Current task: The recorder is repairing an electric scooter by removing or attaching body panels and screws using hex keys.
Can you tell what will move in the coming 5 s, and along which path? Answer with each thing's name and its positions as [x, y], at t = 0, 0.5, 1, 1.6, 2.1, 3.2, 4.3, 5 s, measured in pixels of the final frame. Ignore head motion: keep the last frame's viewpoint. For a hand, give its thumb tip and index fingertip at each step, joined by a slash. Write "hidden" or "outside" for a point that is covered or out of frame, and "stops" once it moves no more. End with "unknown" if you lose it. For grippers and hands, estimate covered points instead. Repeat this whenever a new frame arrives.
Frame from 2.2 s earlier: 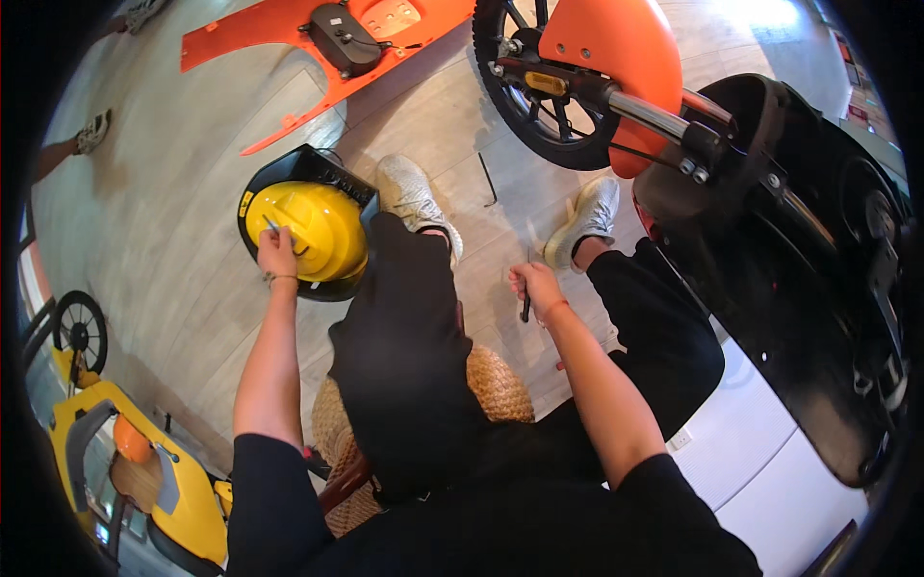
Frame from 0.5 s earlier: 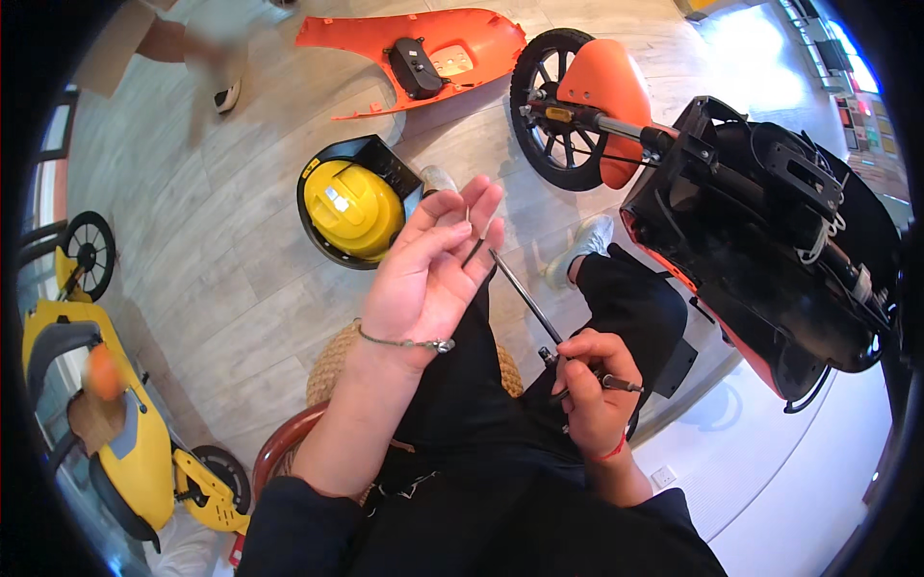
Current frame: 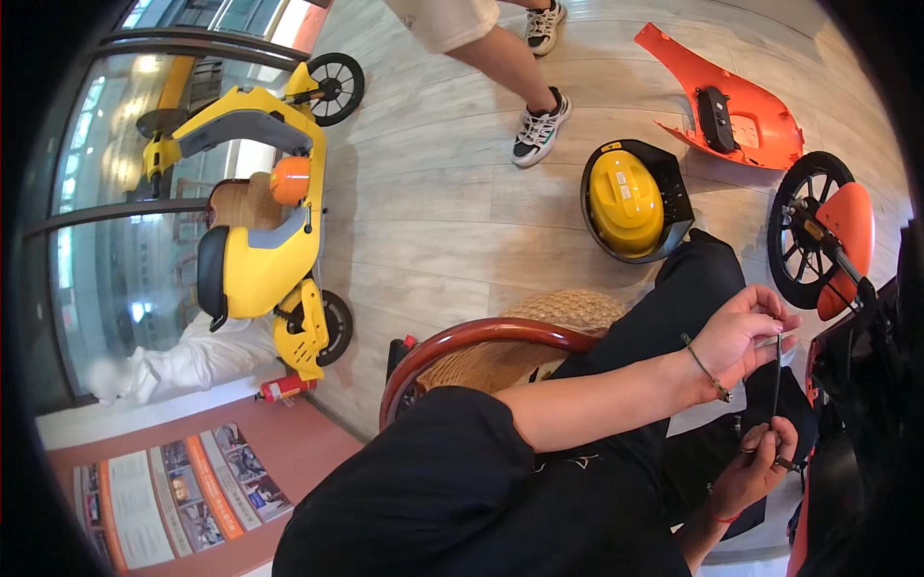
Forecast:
black-handled ratchet driver: [777, 460] [775, 463] [751, 468] [751, 473] [741, 420] [730, 362] [711, 454] [735, 389]
black hex key: [777, 384] [778, 390] [793, 385] [801, 395] [797, 345] [736, 272] hidden hidden
small silver screw: [778, 338] hidden hidden [754, 342] hidden hidden hidden hidden
right hand: [769, 435]/[772, 419] [767, 439]/[771, 425] [744, 447]/[750, 433] [743, 452]/[748, 441] [771, 398]/[773, 388] [729, 351]/[731, 346] [716, 461]/[723, 456] [651, 549]/[657, 539]

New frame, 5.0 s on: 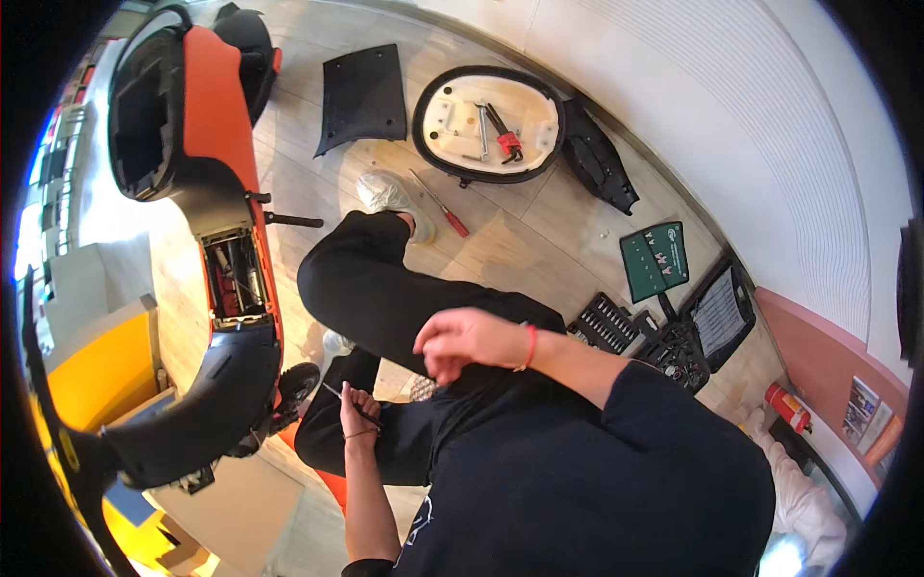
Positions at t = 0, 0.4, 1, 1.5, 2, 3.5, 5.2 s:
black-handled ratchet driver: [354, 407] hidden hidden hidden hidden [364, 377] [286, 446]
hex key set in red holder: [508, 143] [508, 143] [510, 147] [499, 151] [490, 146] [479, 160] [414, 205]
left hand: [342, 384]/[352, 402] [368, 346]/[381, 344] [362, 348]/[375, 344] [368, 348]/[381, 344] [366, 347]/[379, 343] [372, 366]/[368, 360] [282, 429]/[280, 421]
right hand: [430, 347]/[423, 350] [520, 174]/[523, 171] [522, 155]/[528, 156] [507, 166]/[509, 171] [495, 158]/[495, 163] [497, 167]/[493, 166] [372, 430]/[338, 445]

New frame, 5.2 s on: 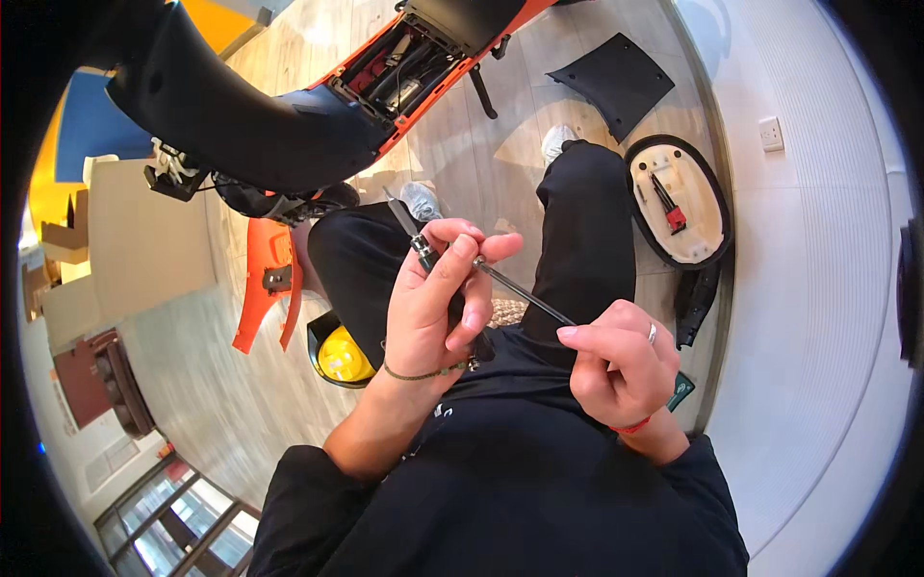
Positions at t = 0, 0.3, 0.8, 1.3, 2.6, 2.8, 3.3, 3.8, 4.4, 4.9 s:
black-handled ratchet driver: [430, 260] [423, 263] [445, 246] [459, 230] [482, 192] [493, 186] [489, 247] [485, 315] [479, 331] [486, 337]
small silver screw: [479, 261] [478, 264] [491, 249] [510, 238] hidden hidden hidden hidden hidden hidden
hex key set in red holder: [674, 218] [674, 218] [674, 218] [674, 218] [671, 218] [684, 214] [615, 245] [482, 242] [473, 260] [490, 275]
black hex key: [528, 296] [526, 298] [535, 286] [544, 272] [680, 214] [674, 212] [629, 202] [541, 282] [524, 290] [534, 286]
left hand: [453, 240]/[467, 233] [453, 246]/[466, 237] [469, 229]/[481, 225] [489, 219]/[500, 212] [483, 181]/[492, 187] [505, 189]/[514, 192] [570, 246]/[567, 229] [455, 237]/[482, 233] [453, 255]/[475, 249] [485, 264]/[494, 267]
right hand: [581, 338]/[576, 328] [572, 343]/[569, 333] [574, 329]/[572, 317] [579, 329]/[573, 309] [662, 229]/[673, 226] [667, 224]/[678, 228] [585, 271]/[620, 224] [573, 318]/[567, 295] [555, 315]/[551, 299] [555, 305]/[560, 287]

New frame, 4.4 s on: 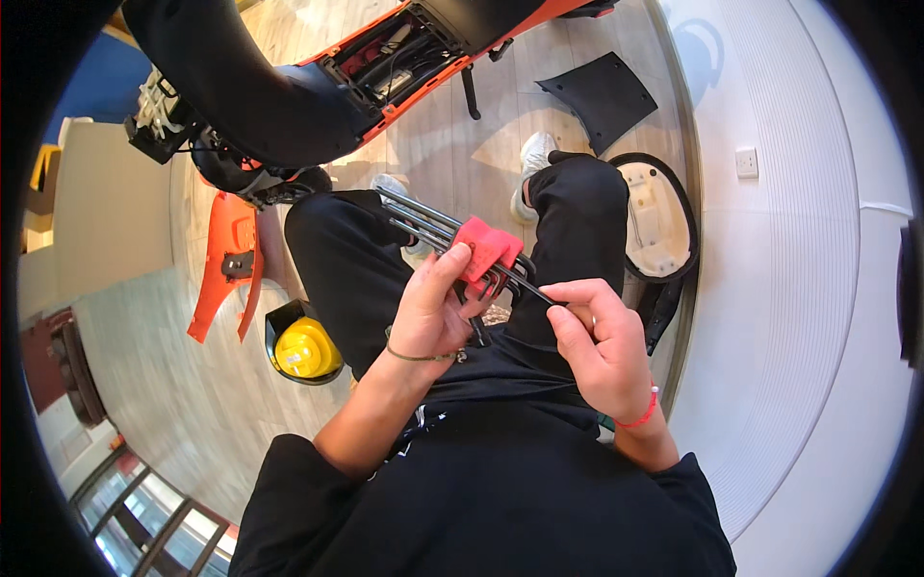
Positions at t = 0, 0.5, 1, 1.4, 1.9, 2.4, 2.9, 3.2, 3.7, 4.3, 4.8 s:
black-handled ratchet driver: [476, 326] [483, 333] [489, 339] [481, 338] [491, 342] [500, 328] [490, 302] [522, 261] [563, 206] [482, 196] [384, 278]
small silver screw: hidden hidden hidden hidden hidden hidden hidden hidden hidden [508, 204] [423, 276]
hex key set in red holder: [485, 251] [503, 267] [504, 269] [493, 267] [515, 276] [522, 265] [520, 242] [597, 277] [660, 251] [637, 228] [637, 228]
black hex key: hidden hidden hidden hidden [538, 292] [540, 284] [615, 238] [602, 231] hidden hidden [482, 318]
left hand: [456, 245]/[476, 242] [490, 257]/[495, 261] [489, 260]/[493, 261] [478, 258]/[480, 260] [497, 260]/[498, 267] [503, 247]/[501, 251] [499, 223]/[504, 226] [595, 270]/[580, 270] [574, 208]/[582, 208] [498, 181]/[515, 189] [397, 248]/[423, 251]
right hand: [558, 313]/[555, 296] [555, 304]/[560, 286] [527, 304]/[537, 278] [528, 295]/[527, 281] [553, 303]/[562, 297] [562, 291]/[563, 286] [639, 274]/[634, 262] [604, 288]/[600, 270] [656, 249]/[649, 251] [648, 238]/[648, 242] [543, 347]/[523, 343]

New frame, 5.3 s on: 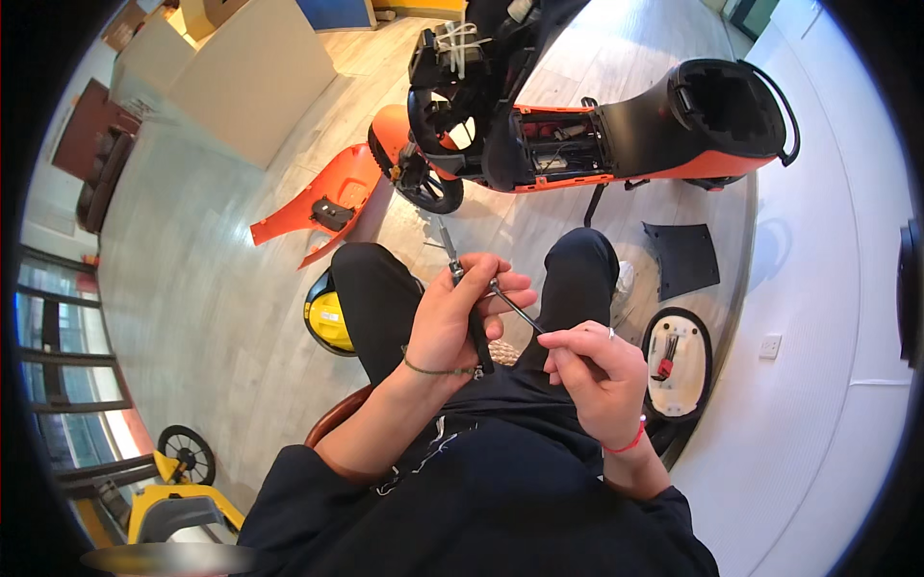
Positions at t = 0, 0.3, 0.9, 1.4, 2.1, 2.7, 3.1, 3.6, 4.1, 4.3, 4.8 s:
black-handled ratchet driver: [459, 277] [425, 281] [381, 264] [370, 257] [371, 250] [409, 247] [434, 236] [464, 192] [439, 196] [436, 191] [428, 180]
small silver screw: [495, 286] [462, 288] [409, 262] [392, 259] [397, 245] [438, 244] hidden hidden hidden hidden hidden
black hex key: [524, 314] [491, 316] [426, 286] [403, 276] [417, 254] [465, 260] [486, 256] [497, 217] [453, 232] [457, 218] [457, 199]
left hand: [484, 255]/[499, 265] [447, 261]/[465, 268] [395, 240]/[412, 244] [381, 235]/[398, 240] [383, 226]/[400, 229] [421, 224]/[437, 229] [450, 216]/[462, 222] [475, 178]/[482, 185] [452, 186]/[452, 195] [447, 178]/[451, 187] [437, 167]/[448, 179]
right hand: [562, 354]/[548, 340] [533, 356]/[516, 345] [462, 334]/[436, 315] [440, 314]/[408, 294] [452, 279]/[429, 264] [482, 279]/[473, 258] [497, 274]/[500, 263] [494, 240]/[493, 242] [443, 242]/[444, 252] [446, 232]/[451, 232] [450, 212]/[454, 217]

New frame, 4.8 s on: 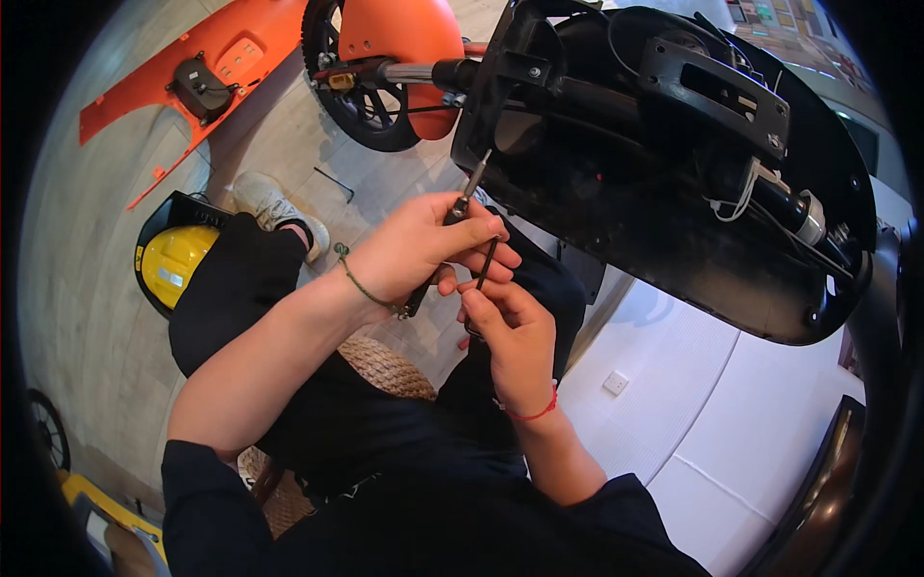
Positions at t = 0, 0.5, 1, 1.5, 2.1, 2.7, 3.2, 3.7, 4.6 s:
black-handled ratchet driver: [456, 215] [456, 216] [456, 222] [450, 242] [464, 323] [358, 178] [187, 281] [166, 272] hidden
left hand: [497, 216]/[493, 235] [500, 222]/[500, 239] [493, 227]/[489, 239] [494, 228]/[490, 235] [458, 122]/[462, 131] [511, 287]/[516, 275] [546, 320]/[545, 319] [582, 308]/[580, 305] [481, 257]/[477, 246]
right hand: [473, 296]/[465, 290] [485, 299]/[466, 293] [480, 302]/[463, 290] [413, 312]/[400, 303] [472, 372]/[461, 348] [383, 226]/[374, 195] [204, 269]/[197, 271] [190, 266]/[175, 264] [498, 302]/[495, 285]

